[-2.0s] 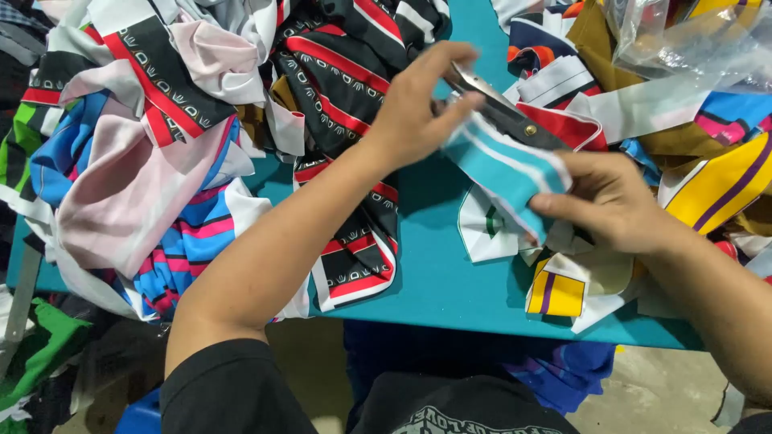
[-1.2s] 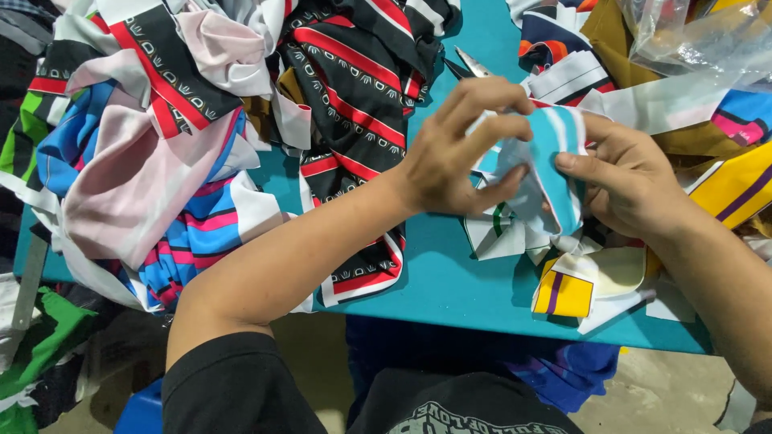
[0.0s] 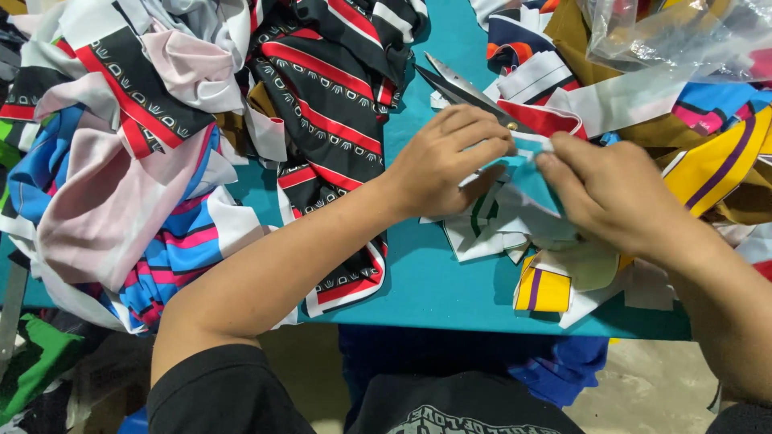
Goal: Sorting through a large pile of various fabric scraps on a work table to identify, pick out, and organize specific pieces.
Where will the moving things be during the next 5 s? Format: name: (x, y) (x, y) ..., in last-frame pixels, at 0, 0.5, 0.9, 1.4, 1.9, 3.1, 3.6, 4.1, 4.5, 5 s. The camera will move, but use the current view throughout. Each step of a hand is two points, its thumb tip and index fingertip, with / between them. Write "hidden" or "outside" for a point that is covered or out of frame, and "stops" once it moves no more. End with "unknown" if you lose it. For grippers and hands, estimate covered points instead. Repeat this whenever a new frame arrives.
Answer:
teal fabric strip with white stripes: (526, 175) (535, 175) (527, 182) (520, 162) (510, 170) (492, 195) (452, 190) (431, 198) (426, 196) (508, 166)
left hand: (504, 167)/(511, 152) (503, 166)/(511, 152) (506, 163)/(516, 152) (501, 146)/(499, 131) (487, 163)/(498, 149) (484, 146)/(507, 115) (539, 280)/(541, 247) (545, 255)/(547, 234) (539, 304)/(588, 212) (479, 139)/(497, 128)
right hand: (539, 166)/(548, 175) (565, 170)/(575, 186) (527, 176)/(504, 155) (529, 170)/(507, 150) (508, 196)/(487, 174) (474, 254)/(476, 256) (475, 260)/(463, 263) (488, 261)/(474, 255) (492, 254)/(469, 234) (538, 158)/(527, 107)

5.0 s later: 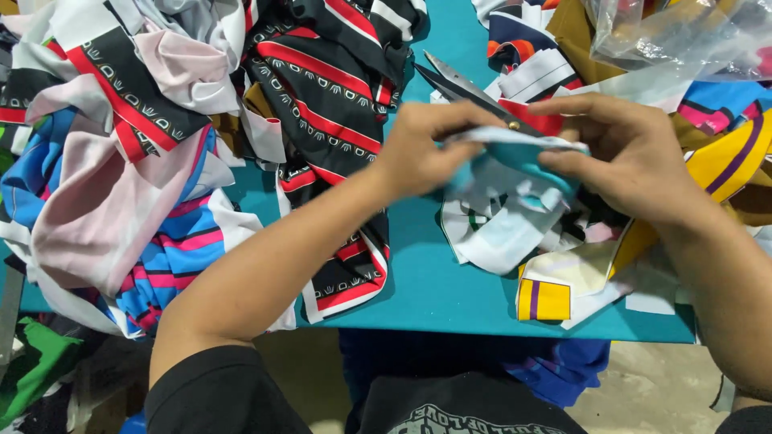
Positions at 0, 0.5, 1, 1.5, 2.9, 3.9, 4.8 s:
teal fabric strip with white stripes: (513, 169) (520, 122) (518, 151) (506, 187) (518, 155) (500, 164) (508, 157)
left hand: (483, 141)/(503, 130) (446, 95)/(444, 101) (494, 148)/(504, 91) (443, 175)/(456, 171) (498, 148)/(492, 160) (515, 172)/(505, 156) (508, 166)/(509, 153)
right hand: (545, 161)/(533, 108) (567, 127)/(553, 121) (546, 169)/(516, 145) (545, 201)/(518, 171) (541, 168)/(534, 144) (527, 164)/(509, 158) (521, 175)/(540, 180)

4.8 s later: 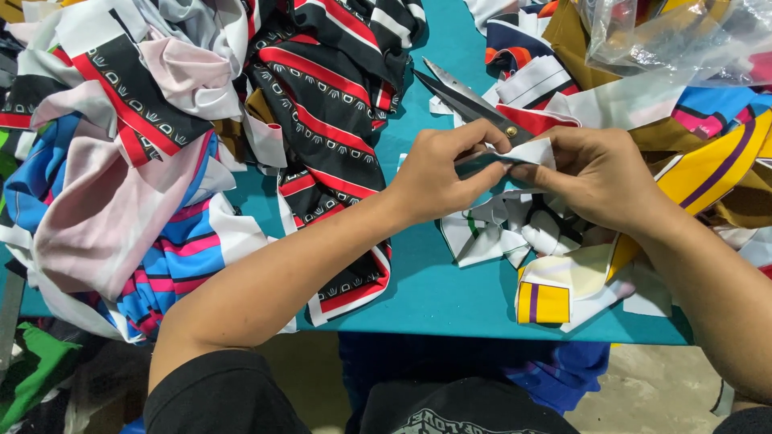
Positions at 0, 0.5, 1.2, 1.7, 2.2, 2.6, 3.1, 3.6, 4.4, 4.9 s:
teal fabric strip with white stripes: (504, 159) (501, 162) (490, 166) (471, 122) (475, 124) (476, 128) (463, 93) (468, 93) (490, 138) (507, 154)
left hand: (504, 168)/(506, 156) (510, 170)/(505, 157) (457, 169)/(459, 160) (356, 112)/(357, 114) (372, 123)/(368, 122) (376, 112)/(374, 111) (360, 60)/(346, 55) (368, 64)/(362, 43) (453, 101)/(428, 101) (515, 158)/(491, 155)
right hand: (518, 177)/(536, 181) (518, 180)/(500, 167) (556, 162)/(531, 144) (585, 129)/(602, 155) (579, 122)/(574, 109) (586, 122)/(554, 102) (587, 116)/(586, 137) (589, 116)/(577, 109) (542, 154)/(534, 148) (516, 163)/(515, 162)

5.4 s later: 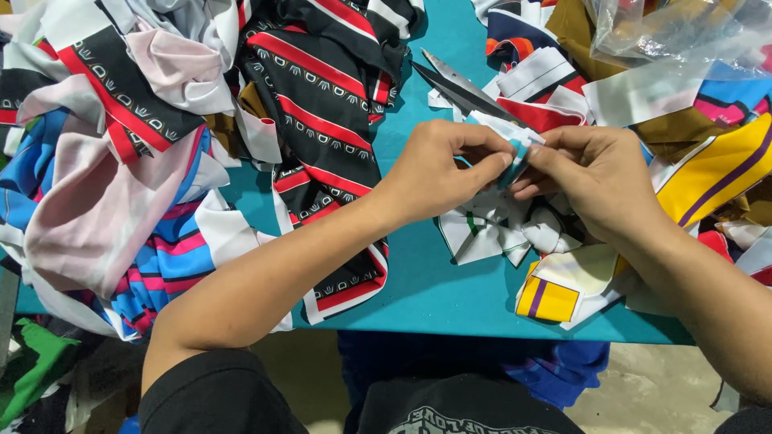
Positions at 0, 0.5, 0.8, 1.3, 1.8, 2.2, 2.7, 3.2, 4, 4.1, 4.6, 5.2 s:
teal fabric strip with white stripes: (507, 147) (495, 164) (495, 179) (489, 167) (499, 189) (496, 178) (501, 163) (500, 159) (517, 156) (510, 166) (507, 161) (513, 168)
left hand: (507, 155)/(518, 159) (509, 166)/(528, 119) (504, 177)/(510, 167) (483, 160)/(485, 159) (500, 200)/(507, 194) (460, 170)/(470, 164) (483, 130)/(491, 125) (484, 117)/(490, 107) (507, 138)/(504, 94) (512, 153)/(515, 123) (498, 163)/(507, 152) (495, 167)/(511, 156)
right hand: (526, 153)/(517, 158) (520, 181)/(513, 172) (536, 182)/(525, 162) (539, 171)/(534, 143) (512, 216)/(489, 160) (525, 191)/(506, 173) (508, 199)/(486, 175) (507, 197)/(490, 193) (531, 141)/(512, 139) (519, 157)/(506, 162) (512, 188)/(495, 178) (528, 157)/(485, 185)

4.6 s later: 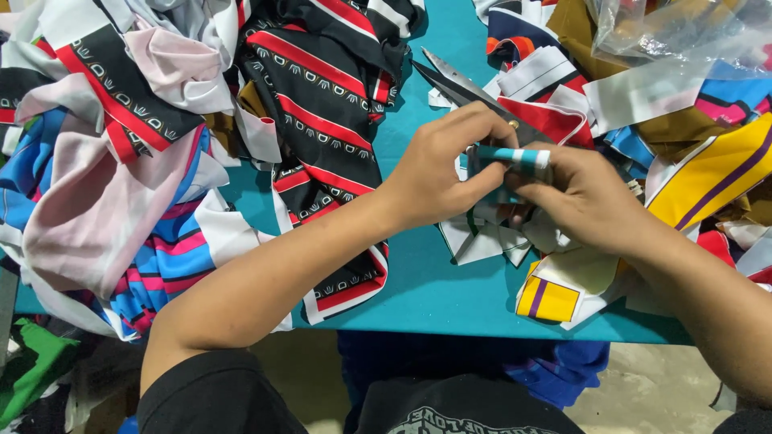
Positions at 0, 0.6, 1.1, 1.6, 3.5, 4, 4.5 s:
teal fabric strip with white stripes: (509, 162) (516, 168) (517, 149) (519, 137) hidden hidden hidden
left hand: (501, 163)/(510, 152) (497, 167)/(514, 156) (504, 144)/(514, 133) (503, 145)/(513, 111) (505, 173)/(517, 164) (509, 196)/(519, 180) (500, 167)/(507, 162)
right hand: (514, 188)/(497, 179) (531, 157)/(487, 185) (526, 152)/(503, 143) (517, 157)/(512, 144) unknown

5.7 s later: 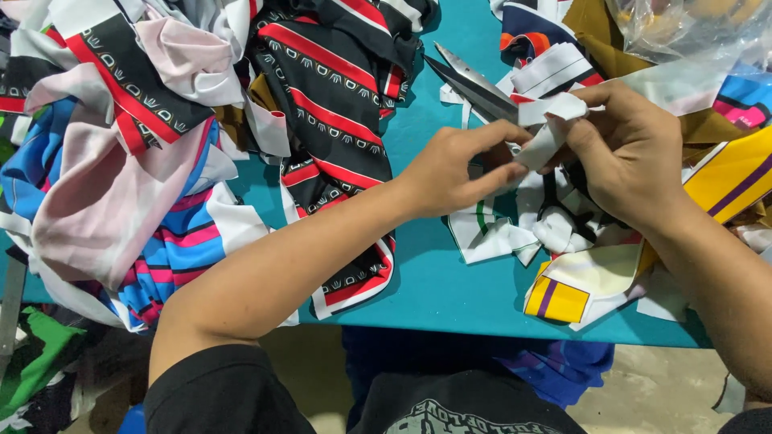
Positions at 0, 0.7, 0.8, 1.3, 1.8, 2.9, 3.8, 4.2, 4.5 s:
long thin white fabric trimming: (543, 135) (611, 97) (602, 77) (530, 179) (590, 96) (528, 159) (437, 64) hidden hidden
left hand: (521, 173)/(533, 143) (494, 132)/(495, 144) (462, 83)/(475, 94) (543, 170)/(559, 84) (512, 139)/(531, 150) (529, 174)/(549, 146) (461, 70)/(464, 67) (447, 71)/(467, 49) (461, 53)/(488, 33)
right hand: (564, 119)/(560, 103) (711, 73)/(696, 58) (730, 73)/(718, 44) (514, 191)/(530, 171) (636, 75)/(647, 65) (524, 168)/(513, 127) (539, 141)/(546, 112) (547, 132)/(560, 103) (555, 134)/(583, 117)

